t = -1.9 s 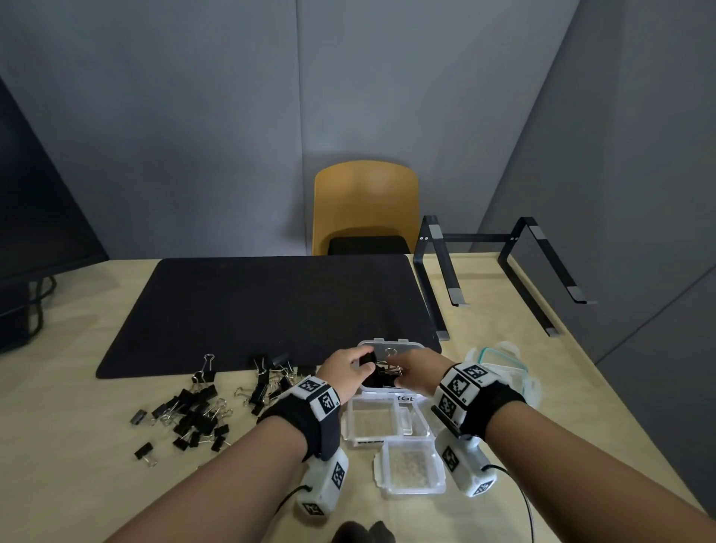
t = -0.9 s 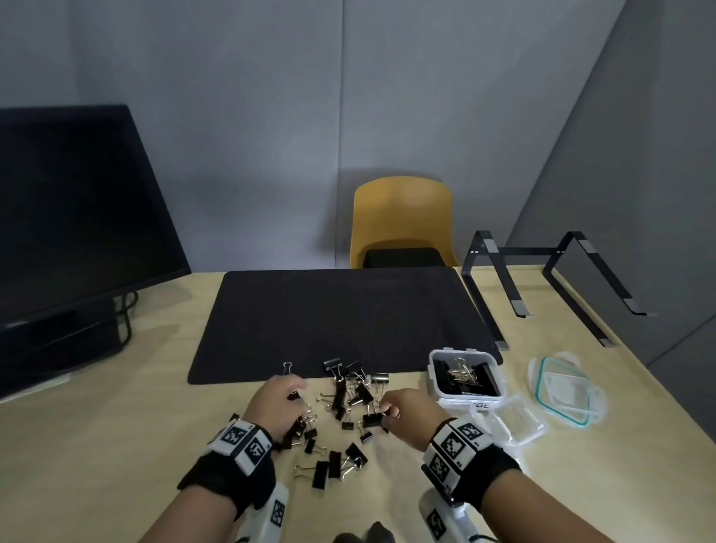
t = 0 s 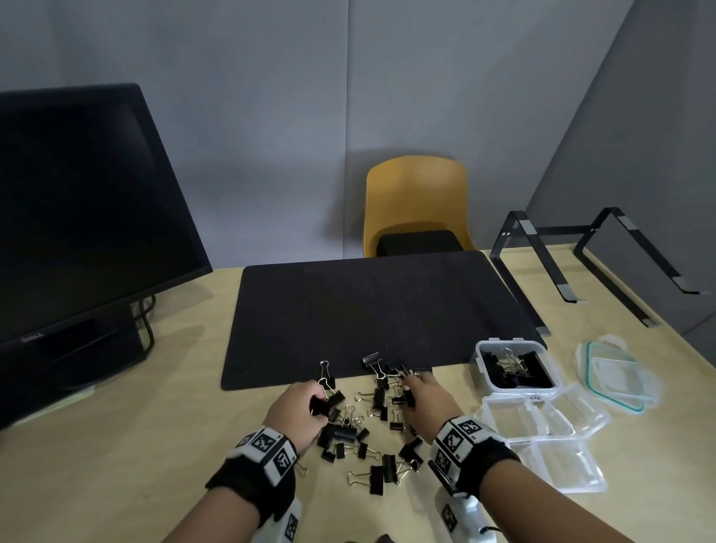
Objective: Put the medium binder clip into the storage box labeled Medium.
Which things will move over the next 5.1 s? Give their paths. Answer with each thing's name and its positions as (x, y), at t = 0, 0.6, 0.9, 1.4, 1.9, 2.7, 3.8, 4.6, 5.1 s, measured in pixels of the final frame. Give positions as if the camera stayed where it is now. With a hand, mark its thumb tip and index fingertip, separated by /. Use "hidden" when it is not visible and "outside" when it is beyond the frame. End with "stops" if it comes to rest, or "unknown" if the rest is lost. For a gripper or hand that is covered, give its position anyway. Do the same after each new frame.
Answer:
medium black binder clip: (320, 405) (340, 394) (389, 394) (446, 397) (486, 400) (501, 410) (491, 424) stops
medium black binder clip: (408, 397) (413, 399) (451, 402) (527, 409) (521, 420) (511, 426) stops
left hand: (324, 411)/(326, 395) (345, 397)/(349, 395) (394, 403)/(398, 400) (452, 394)/(456, 393) (489, 404)/(493, 399) (512, 401)/(506, 389) (478, 407)/(478, 398) (326, 423)/(338, 400) (321, 415)/(325, 394)
right hand: (408, 401)/(402, 383) (407, 404)/(407, 382) (441, 408)/(447, 392) (529, 410)/(520, 400) (527, 418)/(518, 423) (533, 413)/(513, 403) (529, 415)/(510, 401) (433, 442)/(418, 411) (403, 426)/(413, 413)

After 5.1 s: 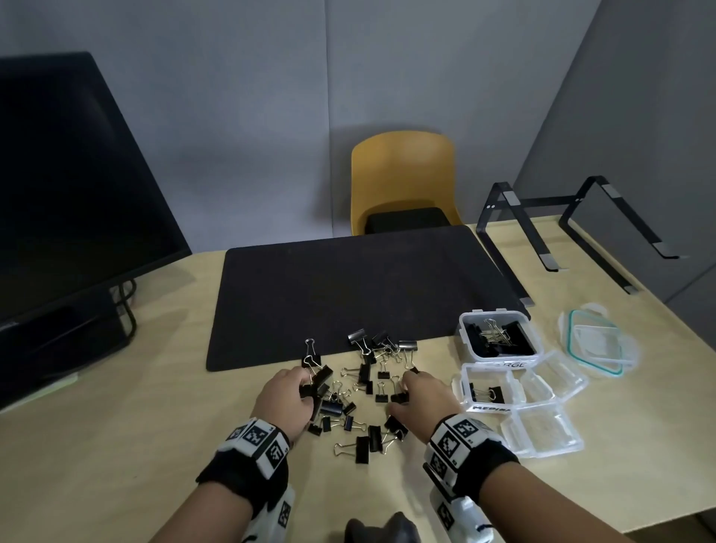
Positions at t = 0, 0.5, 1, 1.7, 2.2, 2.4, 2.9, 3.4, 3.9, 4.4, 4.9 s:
small clear box labeled MEDIUM in bold capitals: (488, 389) (488, 389) (488, 389) (488, 389) (488, 389) (488, 389) (488, 389) (488, 389) (500, 402) (492, 394) (490, 386)
medium black binder clip: (308, 391) (315, 378) (371, 362) (459, 359) (480, 376) (482, 377) (480, 378) (474, 382) (478, 388) (467, 386) (474, 387)
medium black binder clip: (399, 397) (403, 386) (464, 376) (506, 388) (506, 391) (504, 390) (503, 389) (500, 388) (504, 405) (491, 387) (490, 387)
left hand: (307, 391)/(311, 371) (319, 379)/(314, 372) (382, 362)/(382, 358) (469, 362)/(464, 363) (489, 372)/(483, 365) (495, 372)/(490, 362) (498, 375)/(488, 360) (480, 379)/(480, 368) (470, 380)/(476, 374) (474, 386)/(469, 373) (466, 378)/(463, 371)
right hand: (388, 398)/(398, 386) (396, 387)/(402, 373) (463, 378)/(461, 368) (506, 387)/(495, 383) (510, 383)/(498, 370) (507, 384)/(496, 377) (509, 379)/(500, 375) (508, 378)/(501, 378) (506, 380)/(500, 370) (494, 384)/(494, 387) (506, 384)/(492, 383)

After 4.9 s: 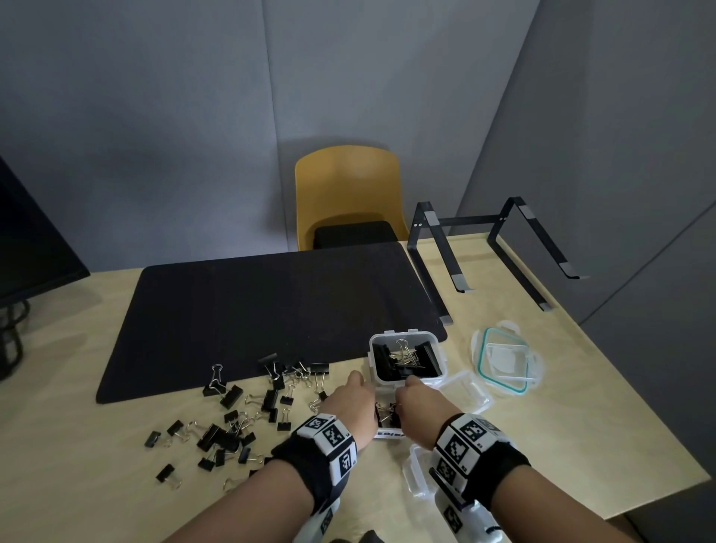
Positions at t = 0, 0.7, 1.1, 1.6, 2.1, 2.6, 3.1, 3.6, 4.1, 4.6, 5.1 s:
medium black binder clip: hidden (267, 361) (267, 361) (262, 362) (265, 361) (268, 360) (311, 377) (347, 396) (370, 403) stops
medium black binder clip: (320, 368) (320, 368) (320, 368) (316, 369) (316, 380) (329, 382) (396, 389) (393, 410) stops
left hand: (369, 403)/(370, 395) (367, 400)/(372, 403) (323, 391)/(325, 386) (264, 374)/(262, 361) (273, 365)/(272, 358) (272, 359)/(283, 355) (322, 382)/(320, 377) (355, 399)/(349, 398) (377, 404)/(372, 403) (368, 398)/(368, 393) (364, 409)/(374, 396)
right hand: (408, 407)/(399, 406) (399, 400)/(401, 398) (363, 388)/(365, 389) (320, 385)/(321, 373) (318, 384)/(320, 373) (322, 385)/(326, 370) (376, 396)/(394, 398) (402, 401)/(394, 390) (405, 400)/(399, 403) (402, 391)/(402, 397) (402, 404)/(396, 398)

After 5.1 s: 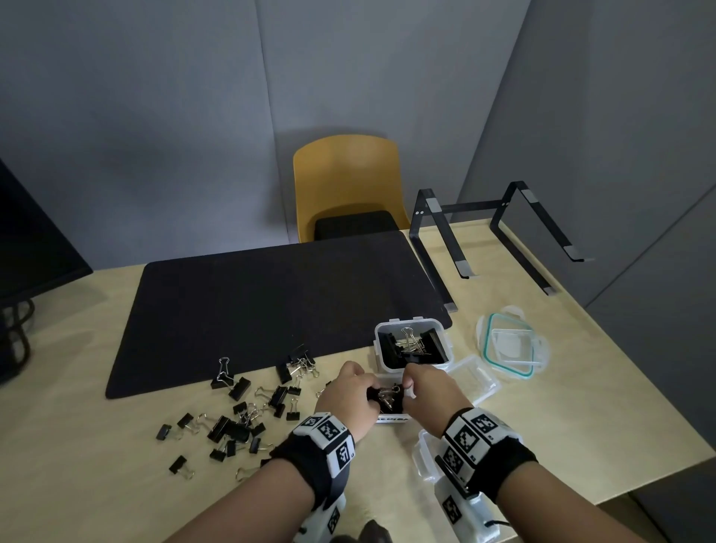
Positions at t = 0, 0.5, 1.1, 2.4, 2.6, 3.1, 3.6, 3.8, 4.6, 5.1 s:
medium black binder clip: hidden hidden (281, 394) (263, 372) (276, 369) (287, 389) (289, 382) (287, 380) (301, 376) (316, 379)
medium black binder clip: hidden hidden hidden (277, 354) (298, 353) (382, 371) (380, 391) (381, 395) (388, 403) (391, 406)
left hand: (372, 397)/(381, 384) (377, 391)/(378, 381) (292, 393)/(282, 377) (264, 382)/(255, 372) (268, 374)/(267, 372) (283, 393)/(279, 380) (295, 384)/(286, 372) (293, 376)/(290, 373) (313, 373)/(309, 373) (323, 384)/(321, 376)
right hand: (409, 391)/(403, 385) (406, 389)/(400, 386) (328, 392)/(326, 387) (275, 368)/(276, 348) (297, 364)/(299, 348) (374, 379)/(384, 368) (384, 391)/(394, 393) (392, 388)/(388, 383) (390, 397)/(390, 393) (397, 381)/(392, 384)

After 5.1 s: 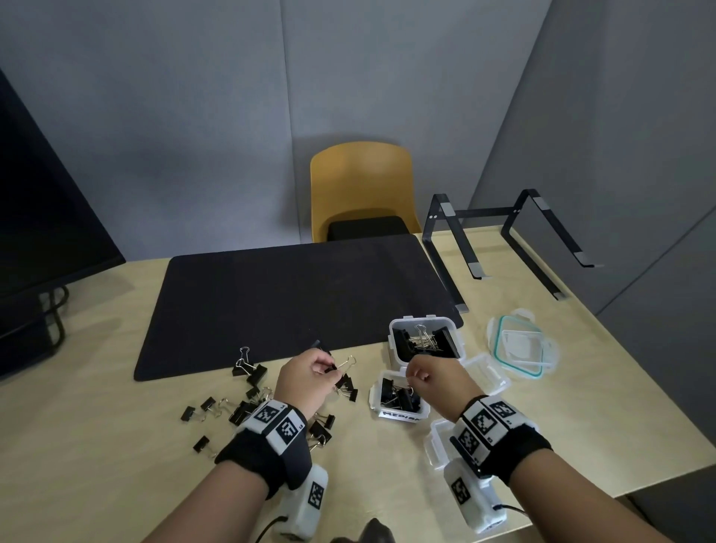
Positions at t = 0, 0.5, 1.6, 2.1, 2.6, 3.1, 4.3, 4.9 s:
small clear box labeled Medium: (484, 376) (465, 388) (454, 395) stops
medium black binder clip: (333, 368) (368, 381) (447, 390) (442, 399) stops
medium black binder clip: (241, 369) (241, 369) (241, 369) (241, 369) (241, 369) (237, 364) (254, 367) (275, 343)
medium black binder clip: (314, 348) (314, 348) (314, 348) (314, 348) (314, 348) (314, 348) (326, 347) (399, 338)
left hand: (340, 373)/(338, 366) (365, 378)/(366, 376) (442, 375)/(449, 376) (424, 372)/(430, 367) (328, 373)/(329, 367) (233, 375)/(239, 353) (252, 370)/(256, 356) (275, 347)/(276, 336)
right hand: (411, 373)/(406, 376) (473, 365)/(464, 355) (479, 385)/(465, 373) (477, 383)/(463, 371) (403, 364)/(395, 358) (326, 368)/(322, 355) (324, 347)/(320, 343) (400, 343)/(396, 332)

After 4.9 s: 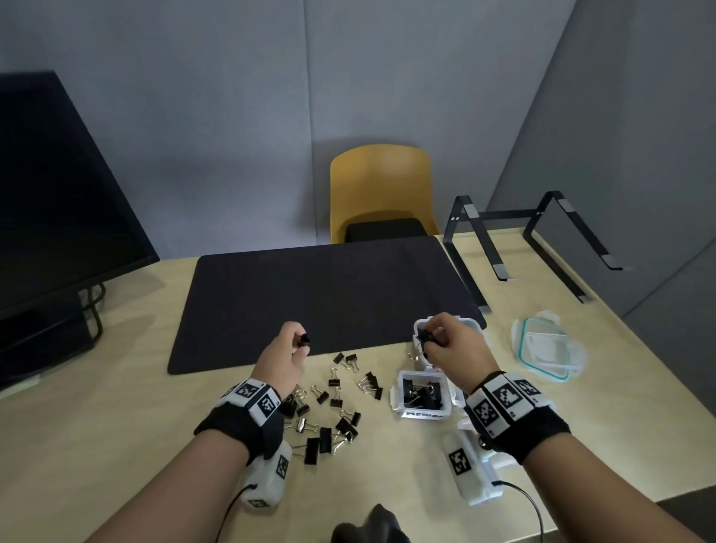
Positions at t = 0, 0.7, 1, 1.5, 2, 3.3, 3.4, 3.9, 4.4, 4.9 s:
medium black binder clip: (303, 340) (383, 359) (410, 360) (456, 367) (454, 373) (468, 389) stops
medium black binder clip: (426, 337) (491, 372) (492, 381) (492, 393) (489, 399) stops
medium black binder clip: hidden hidden hidden hidden hidden (295, 410) (295, 410) (287, 409) (280, 407) (286, 404)
left hand: (304, 344)/(304, 334) (398, 356)/(395, 350) (417, 357)/(420, 352) (464, 368)/(462, 366) (465, 374)/(457, 370) (467, 382)/(467, 373) (459, 380)/(461, 368) (336, 391)/(344, 393) (274, 409)/(286, 384) (290, 401)/(295, 390)
right hand: (428, 342)/(423, 331) (490, 373)/(488, 368) (493, 382)/(491, 372) (495, 390)/(485, 382) (496, 387)/(488, 387) (498, 386)/(488, 376) (495, 382)/(487, 372) (420, 398)/(408, 396) (363, 428)/(338, 407) (354, 427)/(343, 410)

